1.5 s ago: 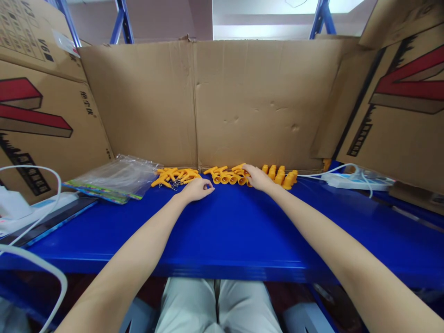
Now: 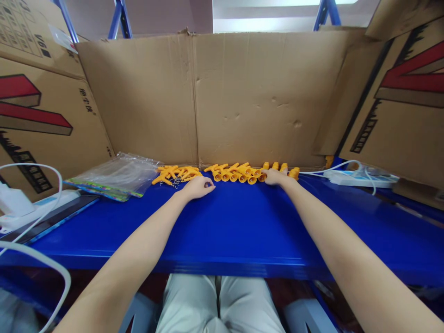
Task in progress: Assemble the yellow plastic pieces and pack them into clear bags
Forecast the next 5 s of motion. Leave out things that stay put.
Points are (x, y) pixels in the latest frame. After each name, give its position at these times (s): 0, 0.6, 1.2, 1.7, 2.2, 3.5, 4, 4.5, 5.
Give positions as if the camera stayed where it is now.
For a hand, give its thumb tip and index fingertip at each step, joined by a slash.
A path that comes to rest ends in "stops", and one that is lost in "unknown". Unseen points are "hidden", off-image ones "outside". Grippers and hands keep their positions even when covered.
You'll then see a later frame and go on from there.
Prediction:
yellow plastic sleeve: (264, 176) (267, 167) (251, 152) (242, 181) (241, 181) (238, 185) (233, 185) stops
yellow T-handle screw: hidden hidden hidden hidden (163, 175) (210, 185) stops
left hand: (214, 187)/(213, 188) (214, 187)/(213, 188) (214, 187)/(213, 188) (174, 172)/(173, 167) (168, 180)/(168, 177) (206, 188)/(208, 182) (210, 188)/(211, 183) stops
right hand: (259, 179)/(259, 174) (268, 171)/(264, 164) (250, 157)/(250, 151) (236, 186)/(244, 185) (235, 187)/(242, 185) (243, 185)/(237, 182) (233, 189)/(228, 181) (232, 192)/(227, 180) (233, 174)/(237, 191)

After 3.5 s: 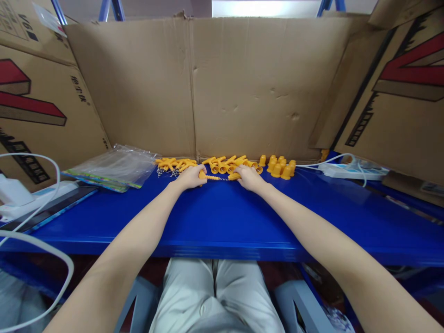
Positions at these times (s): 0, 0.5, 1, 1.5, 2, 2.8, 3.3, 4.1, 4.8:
yellow plastic sleeve: (234, 177) (230, 177) (226, 178) stops
left hand: (204, 180)/(206, 175) (208, 180)/(209, 175) (206, 182)/(207, 179) (208, 181)/(208, 178) (208, 181)/(207, 178) (213, 181)/(207, 177) stops
right hand: (240, 177)/(234, 174) (230, 180)/(225, 173) (229, 184)/(224, 172) (230, 166)/(234, 183) (229, 181)/(229, 175) (227, 177)/(234, 182) (227, 170)/(231, 183) (228, 182)/(228, 174) (227, 174)/(232, 181)

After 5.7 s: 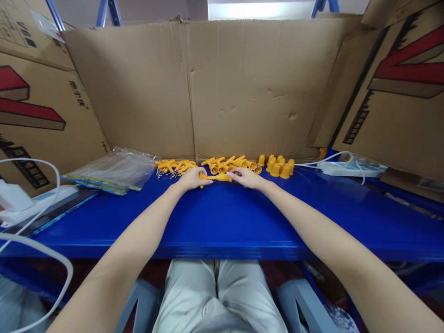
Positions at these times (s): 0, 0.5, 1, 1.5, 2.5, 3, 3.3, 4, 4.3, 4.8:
yellow plastic sleeve: (224, 178) (227, 177) (228, 178) (230, 179) (230, 177) (230, 174) (232, 171) (261, 150) (244, 146) (230, 166)
yellow T-handle screw: (207, 178) (208, 177) (210, 177) (211, 177) (211, 177) (211, 174) (212, 171) (252, 142) (239, 141) (227, 158)
left hand: (213, 182)/(206, 178) (215, 182)/(208, 178) (216, 182)/(210, 177) (218, 181)/(211, 176) (218, 182)/(210, 178) (217, 178)/(211, 172) (217, 174)/(211, 167) (214, 178)/(214, 173) stops
right hand: (226, 174)/(229, 178) (225, 182)/(225, 177) (225, 183)/(230, 184) (226, 179)/(230, 185) (229, 171)/(226, 179) (230, 168)/(227, 176) (231, 166)/(230, 172) (258, 147)/(260, 143) (241, 150)/(242, 143) (229, 164)/(228, 161)

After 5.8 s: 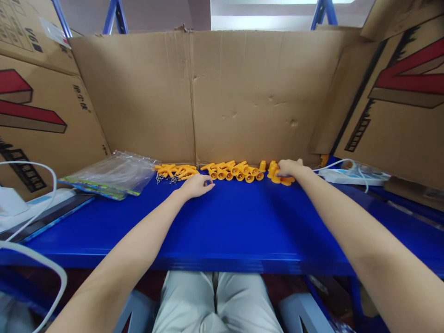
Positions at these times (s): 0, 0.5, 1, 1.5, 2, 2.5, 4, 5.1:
yellow plastic sleeve: (276, 178) (274, 179) (269, 180) (267, 180) (265, 181) (265, 180) (259, 178) (238, 184)
yellow T-handle screw: hidden hidden hidden hidden hidden (175, 171) (203, 178) (210, 185)
left hand: (214, 185)/(212, 186) (213, 185)/(212, 186) (213, 185)/(211, 186) (191, 178)/(191, 174) (179, 180)/(180, 175) (175, 169)/(179, 168) (211, 179)/(204, 184) (212, 187)/(208, 186)
right hand: (279, 175)/(280, 172) (271, 178)/(277, 173) (268, 175)/(271, 171) (266, 176)/(271, 173) (265, 176)/(270, 174) (264, 176)/(268, 176) (259, 185)/(259, 175) (239, 188)/(237, 185)

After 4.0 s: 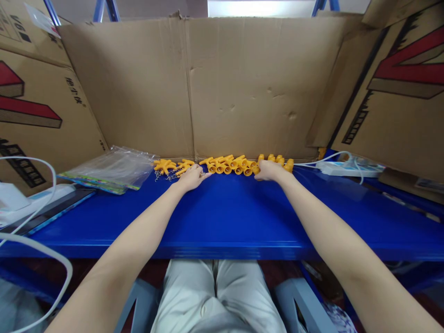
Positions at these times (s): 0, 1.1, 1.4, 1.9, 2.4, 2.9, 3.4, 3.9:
yellow plastic sleeve: (257, 171) (236, 177) (230, 176) stops
yellow T-handle screw: (202, 172) (209, 178) stops
right hand: (257, 178)/(257, 168) (238, 181)/(235, 178) (232, 180)/(228, 175) (230, 179)/(226, 174) (230, 181)/(230, 176) (231, 167)/(233, 180) (229, 177)/(232, 180) (230, 169)/(233, 182)

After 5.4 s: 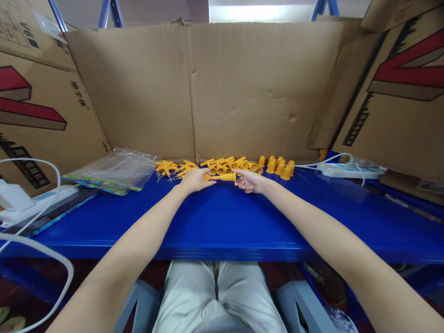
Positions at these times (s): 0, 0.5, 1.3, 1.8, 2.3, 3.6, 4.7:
yellow plastic sleeve: (228, 177) (228, 176) (229, 178) (229, 177) (231, 176) (244, 149) (236, 166)
yellow T-handle screw: (210, 178) (211, 177) (211, 178) (211, 177) (212, 176) (232, 146) (231, 160)
right hand: (232, 169)/(234, 182) (232, 169)/(234, 181) (233, 168)/(235, 184) (227, 181)/(225, 175) (227, 181)/(225, 176) (241, 150)/(239, 146) (235, 155)/(235, 147)

